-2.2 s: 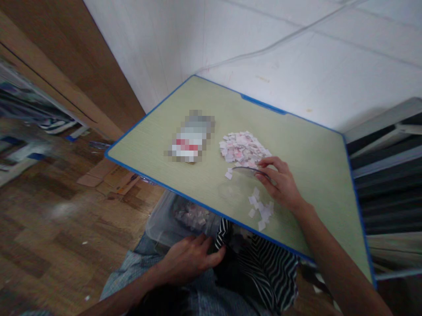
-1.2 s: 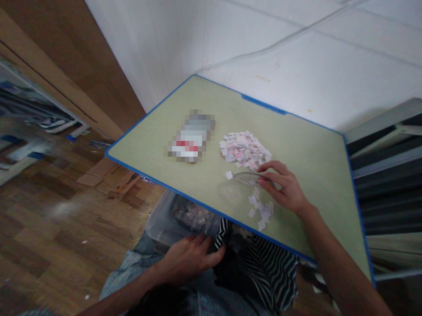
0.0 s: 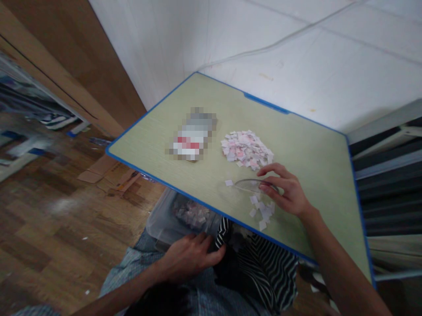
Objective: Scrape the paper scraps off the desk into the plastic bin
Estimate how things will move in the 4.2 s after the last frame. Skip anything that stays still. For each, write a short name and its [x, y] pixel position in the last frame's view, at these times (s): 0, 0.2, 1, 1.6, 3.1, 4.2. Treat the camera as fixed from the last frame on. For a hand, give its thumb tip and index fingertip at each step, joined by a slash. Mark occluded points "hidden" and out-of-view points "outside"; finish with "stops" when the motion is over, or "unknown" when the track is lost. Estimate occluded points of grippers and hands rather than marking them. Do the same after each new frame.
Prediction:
clear plastic protractor: [252, 185] [252, 182] [251, 184] [272, 184] [273, 187] [265, 179]
right hand: [263, 185]/[260, 188] [261, 183]/[258, 185] [261, 184]/[257, 186] [279, 182]/[280, 188] [282, 186]/[279, 191] [275, 184]/[272, 185]

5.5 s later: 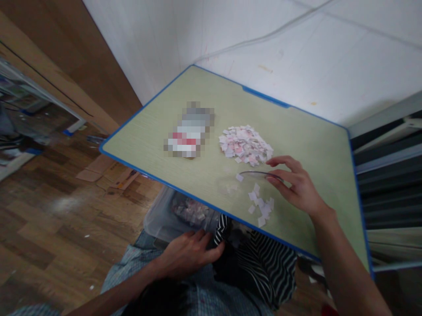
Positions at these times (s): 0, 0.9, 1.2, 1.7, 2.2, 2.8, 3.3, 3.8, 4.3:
clear plastic protractor: [260, 175] [274, 180] [272, 179] [270, 170] [257, 187] [236, 180] [207, 176] [193, 186] [198, 184]
right hand: [271, 179]/[268, 179] [283, 179]/[282, 185] [281, 180]/[280, 186] [275, 171]/[273, 179] [253, 192]/[251, 194] [240, 184]/[238, 192] [214, 182]/[214, 189] [205, 189]/[207, 194] [207, 191]/[211, 197]

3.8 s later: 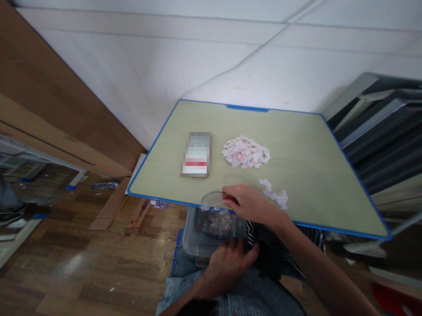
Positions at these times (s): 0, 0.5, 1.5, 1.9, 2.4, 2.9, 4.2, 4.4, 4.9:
clear plastic protractor: [216, 200] [220, 197] hidden hidden [286, 180] [279, 204] [313, 219] [307, 180] [265, 153]
small bunch of white paper scraps: [275, 194] [275, 194] [275, 194] [275, 194] [275, 194] [280, 209] hidden hidden hidden
right hand: [226, 199]/[229, 203] [229, 200]/[234, 204] [242, 223]/[246, 230] [242, 226]/[246, 233] [295, 186]/[290, 185] [293, 209]/[284, 205] [327, 227]/[320, 223] [317, 186]/[313, 188] [271, 157]/[267, 157]

